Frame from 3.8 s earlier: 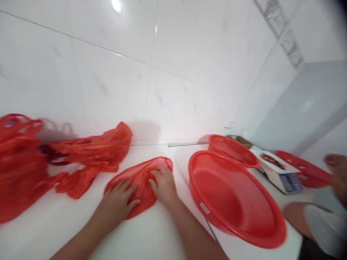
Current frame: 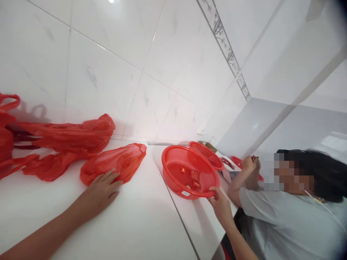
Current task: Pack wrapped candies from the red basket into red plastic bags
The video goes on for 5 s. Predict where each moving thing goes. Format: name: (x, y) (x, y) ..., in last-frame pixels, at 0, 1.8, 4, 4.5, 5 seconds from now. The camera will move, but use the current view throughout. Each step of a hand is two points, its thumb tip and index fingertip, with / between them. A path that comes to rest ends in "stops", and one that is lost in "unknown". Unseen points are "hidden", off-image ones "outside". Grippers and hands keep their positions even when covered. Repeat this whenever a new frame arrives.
red plastic bag: (115, 163) (128, 174) stops
red perforated basket with label: (190, 173) (190, 182) stops
handful of red wrapped candies: hidden (177, 156) (128, 174) stops
left hand: (116, 188)/(122, 185) (108, 181)/(112, 166) (106, 185)/(113, 171) stops
right hand: (207, 194)/(209, 191) (174, 160)/(170, 151) unknown

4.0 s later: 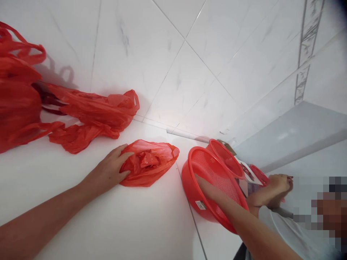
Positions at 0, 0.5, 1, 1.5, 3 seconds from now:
handful of red wrapped candies: hidden hidden (205, 159) (150, 153) (136, 156)
left hand: (125, 170)/(133, 156) (126, 170)/(134, 156) (125, 170)/(134, 157) (123, 171)/(135, 157) (124, 164)/(126, 154)

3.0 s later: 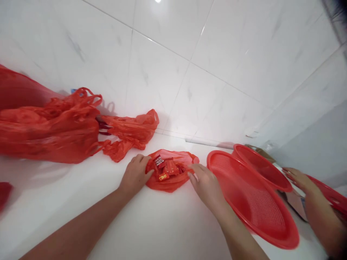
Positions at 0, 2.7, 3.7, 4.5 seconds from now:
red plastic bag: (170, 172) (163, 164) (162, 170) (164, 173)
left hand: (151, 170)/(152, 161) (153, 148)/(155, 148) (155, 151)/(157, 151) (160, 152)/(164, 155)
right hand: (192, 173)/(188, 170) (178, 152)/(178, 152) (179, 153)/(179, 153) (181, 150)/(173, 160)

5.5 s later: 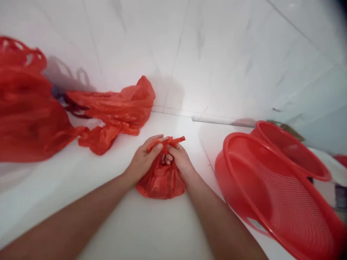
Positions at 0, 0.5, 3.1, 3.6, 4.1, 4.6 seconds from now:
red plastic bag: (162, 177) (160, 175) (7, 247) hidden hidden hidden
left hand: (163, 147)/(165, 138) (153, 140)/(158, 139) unknown
right hand: (166, 144)/(167, 145) (167, 151)/(171, 154) unknown

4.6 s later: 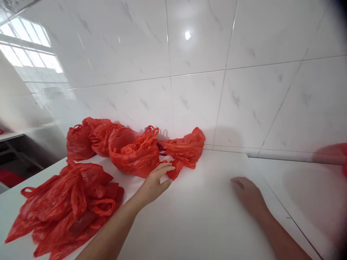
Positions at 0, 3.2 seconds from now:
red plastic bag: (173, 169) (206, 181)
left hand: (169, 181)/(175, 169) (185, 167)/(184, 169)
right hand: (235, 183)/(231, 183) (240, 182)/(239, 168)

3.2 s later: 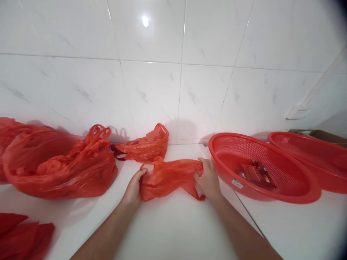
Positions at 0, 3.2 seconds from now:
right hand: (199, 172)/(198, 159) (273, 211)/(258, 194)

